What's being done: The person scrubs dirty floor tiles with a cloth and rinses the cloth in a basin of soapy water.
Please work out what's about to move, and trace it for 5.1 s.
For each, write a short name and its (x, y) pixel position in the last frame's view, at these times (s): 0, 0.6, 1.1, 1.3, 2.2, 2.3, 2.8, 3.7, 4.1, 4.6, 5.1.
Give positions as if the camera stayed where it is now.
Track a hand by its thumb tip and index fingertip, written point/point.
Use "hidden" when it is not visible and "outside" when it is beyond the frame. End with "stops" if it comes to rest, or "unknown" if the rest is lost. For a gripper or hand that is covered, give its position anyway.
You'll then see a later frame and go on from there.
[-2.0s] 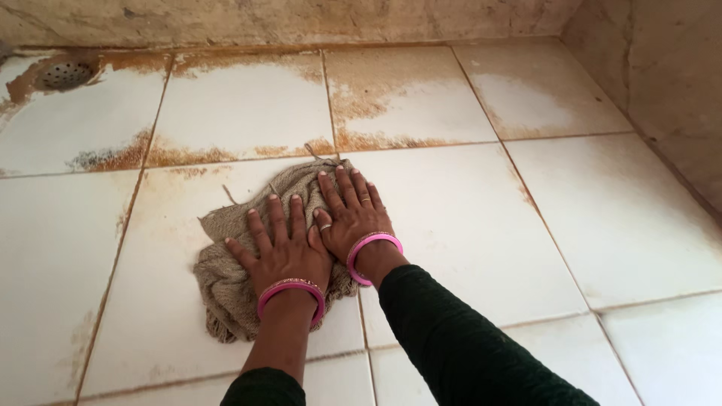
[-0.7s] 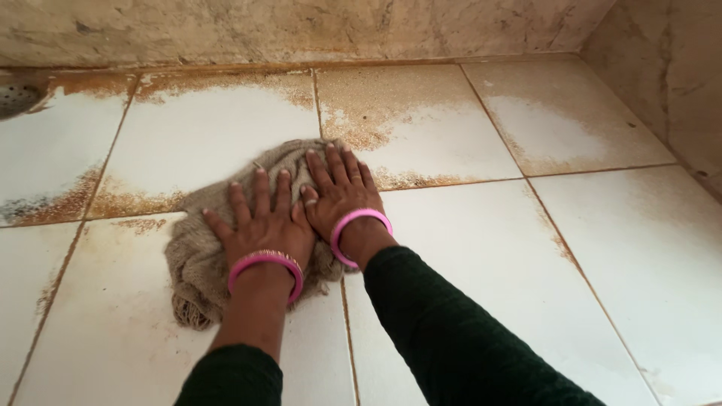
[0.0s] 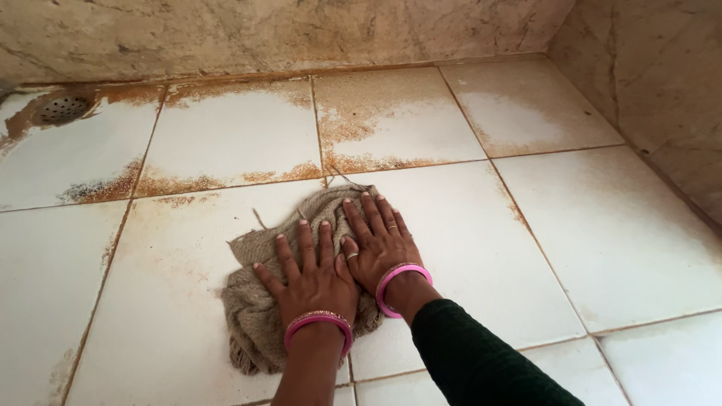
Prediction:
brown frayed cloth: (307, 277) (315, 206) (317, 191) (321, 209) (343, 254) (344, 234) (349, 199) (390, 296) (404, 259) (398, 210) (424, 246)
left hand: (342, 255)/(322, 224) (341, 178)/(327, 152) (345, 168)/(333, 146) (351, 191)/(337, 168) (372, 230)/(358, 199) (372, 207)/(360, 178) (381, 181)/(369, 156) (427, 281)/(404, 242) (439, 239)/(419, 207) (427, 188)/(411, 167) (454, 236)/(438, 206)
right hand: (346, 238)/(350, 199) (347, 168)/(355, 138) (352, 162)/(361, 135) (356, 186)/(366, 153) (379, 216)/(387, 180) (381, 197)/(389, 162) (388, 175)/(399, 145) (425, 264)/(414, 225) (440, 222)/(440, 187) (429, 180)/(438, 150) (460, 225)/(466, 191)

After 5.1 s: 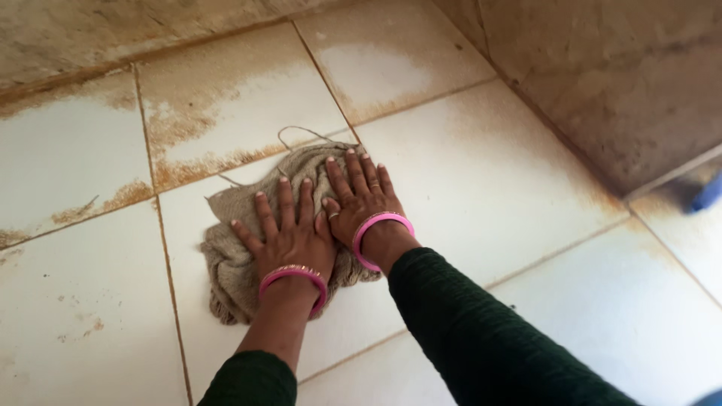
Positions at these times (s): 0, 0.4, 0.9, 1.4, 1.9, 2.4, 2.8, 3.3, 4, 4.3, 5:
brown frayed cloth: (291, 231) (297, 233) (301, 168) (308, 216) (319, 256) (334, 183) (327, 180) (328, 215) (315, 147) (314, 165) (316, 137)
left hand: (320, 214)/(303, 181) (333, 201)/(317, 170) (330, 146)/(323, 118) (341, 201)/(333, 167) (359, 237)/(347, 194) (364, 159)/(358, 131) (360, 166)/(354, 137) (362, 201)/(359, 161) (344, 128)/(341, 101) (343, 151)/(339, 124) (346, 123)/(341, 95)
right hand: (328, 199)/(333, 158) (338, 194)/(343, 155) (341, 146)/(348, 114) (354, 197)/(355, 159) (367, 231)/(371, 187) (374, 159)/(384, 126) (370, 163)/(380, 128) (374, 193)/(382, 153) (355, 124)/(366, 95) (356, 146)/(362, 110) (355, 120)/(360, 92)

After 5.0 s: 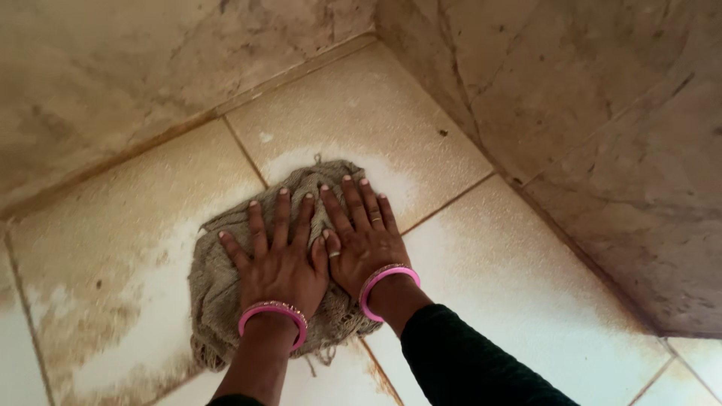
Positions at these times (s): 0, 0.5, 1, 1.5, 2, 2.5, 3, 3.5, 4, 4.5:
brown frayed cloth: (282, 264) (277, 208) (214, 231) (247, 179) (180, 218) (144, 207) (177, 182) (109, 218) (162, 189) (58, 260)
left hand: (319, 240)/(306, 195) (313, 180)/(303, 143) (242, 193)/(209, 159) (283, 146)/(273, 111) (207, 186)/(190, 146) (176, 169)/(154, 128) (206, 150)/(191, 115) (144, 186)/(117, 149) (196, 153)/(177, 118) (87, 224)/(40, 179)
right hand: (329, 233)/(329, 188) (322, 179)/(328, 136) (253, 199)/(243, 159) (298, 153)/(308, 110) (219, 184)/(220, 142) (187, 172)/(186, 135) (219, 153)/(219, 117) (159, 198)/(144, 155) (209, 157)/(204, 116) (104, 229)/(84, 184)

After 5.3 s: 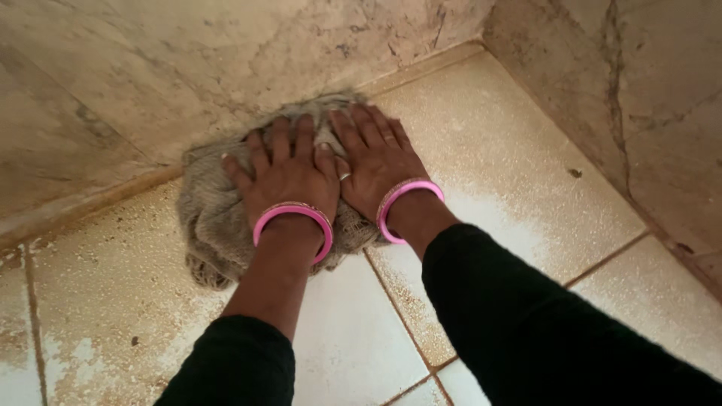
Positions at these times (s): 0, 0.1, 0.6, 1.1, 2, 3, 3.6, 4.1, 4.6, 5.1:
brown frayed cloth: (278, 189) (286, 197) (305, 252) (309, 182) (344, 186) (376, 244) (377, 137) (397, 185) (421, 209) (419, 121)
left hand: (321, 152)/(301, 120) (330, 162)/(312, 128) (353, 222)/(337, 175) (351, 144)/(340, 112) (392, 150)/(377, 112) (428, 216)/(411, 171) (419, 100)/(411, 68) (442, 161)/(423, 125) (469, 181)/(456, 134) (465, 98)/(440, 52)
right hand: (330, 156)/(337, 112) (339, 161)/(351, 119) (361, 225)/(366, 177) (359, 150)/(369, 110) (391, 153)/(402, 107) (431, 210)/(449, 159) (422, 101)/(440, 62) (441, 154)/(459, 102) (464, 177)/(475, 122) (461, 102)/(462, 55)

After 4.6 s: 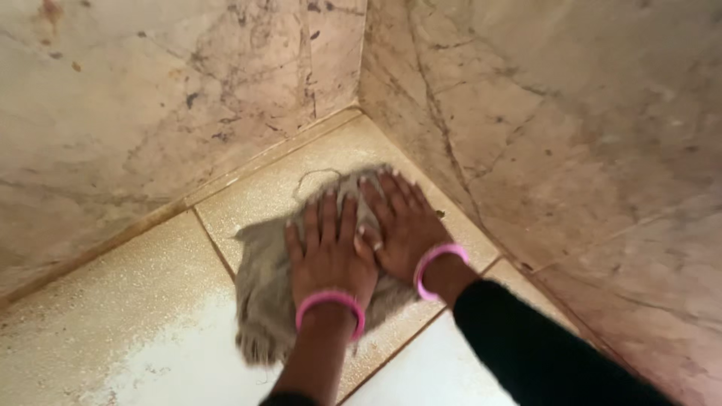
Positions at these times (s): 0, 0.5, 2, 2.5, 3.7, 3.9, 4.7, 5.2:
brown frayed cloth: (325, 264) (320, 181) (339, 240) (349, 309) (327, 286) (326, 288) (340, 335) (343, 278)
left hand: (362, 235)/(349, 193) (356, 159)/(332, 121) (382, 223)/(374, 180) (391, 288)/(378, 239) (364, 254)/(352, 215) (364, 259)/(353, 223) (386, 305)/(379, 256) (385, 249)/(376, 214)
right hand: (362, 230)/(368, 180) (355, 162)/(352, 122) (387, 226)/(394, 186) (396, 285)/(402, 239) (372, 244)/(375, 199) (372, 250)/(380, 207) (396, 299)/(406, 251) (393, 247)/(402, 207)

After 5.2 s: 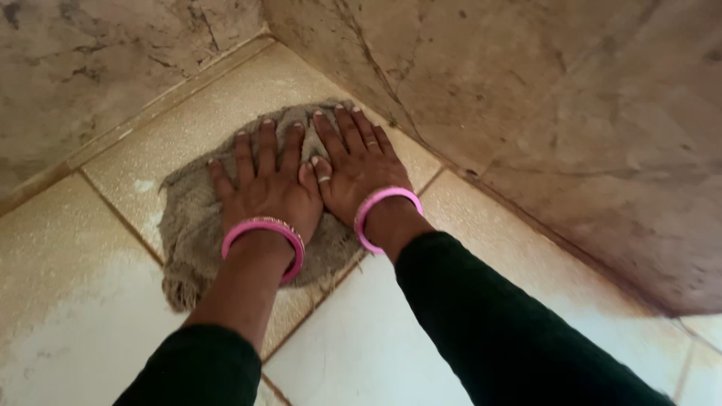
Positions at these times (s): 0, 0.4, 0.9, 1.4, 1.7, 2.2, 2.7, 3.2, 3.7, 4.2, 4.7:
brown frayed cloth: (264, 205) (273, 251) (297, 323) (298, 179) (302, 184) (319, 274) (364, 353) (381, 226) (396, 298) (421, 297) (417, 251)
left hand: (305, 162)/(293, 127) (324, 221)/(303, 175) (353, 289)/(328, 230) (339, 142)/(328, 102) (341, 154)/(332, 113) (372, 249)/(351, 197) (424, 337)/(397, 261) (428, 205)/(413, 157) (459, 291)/(443, 231) (474, 277)/(467, 214) (471, 237)/(457, 187)
right hand: (317, 161)/(324, 116) (332, 211)/(338, 157) (364, 284)/(352, 222) (357, 150)/(349, 104) (358, 163)/(355, 112) (386, 247)/(382, 185) (438, 337)/(415, 262) (445, 205)/(444, 152) (470, 271)/(501, 211) (491, 275)/(490, 217) (489, 232)/(489, 183)

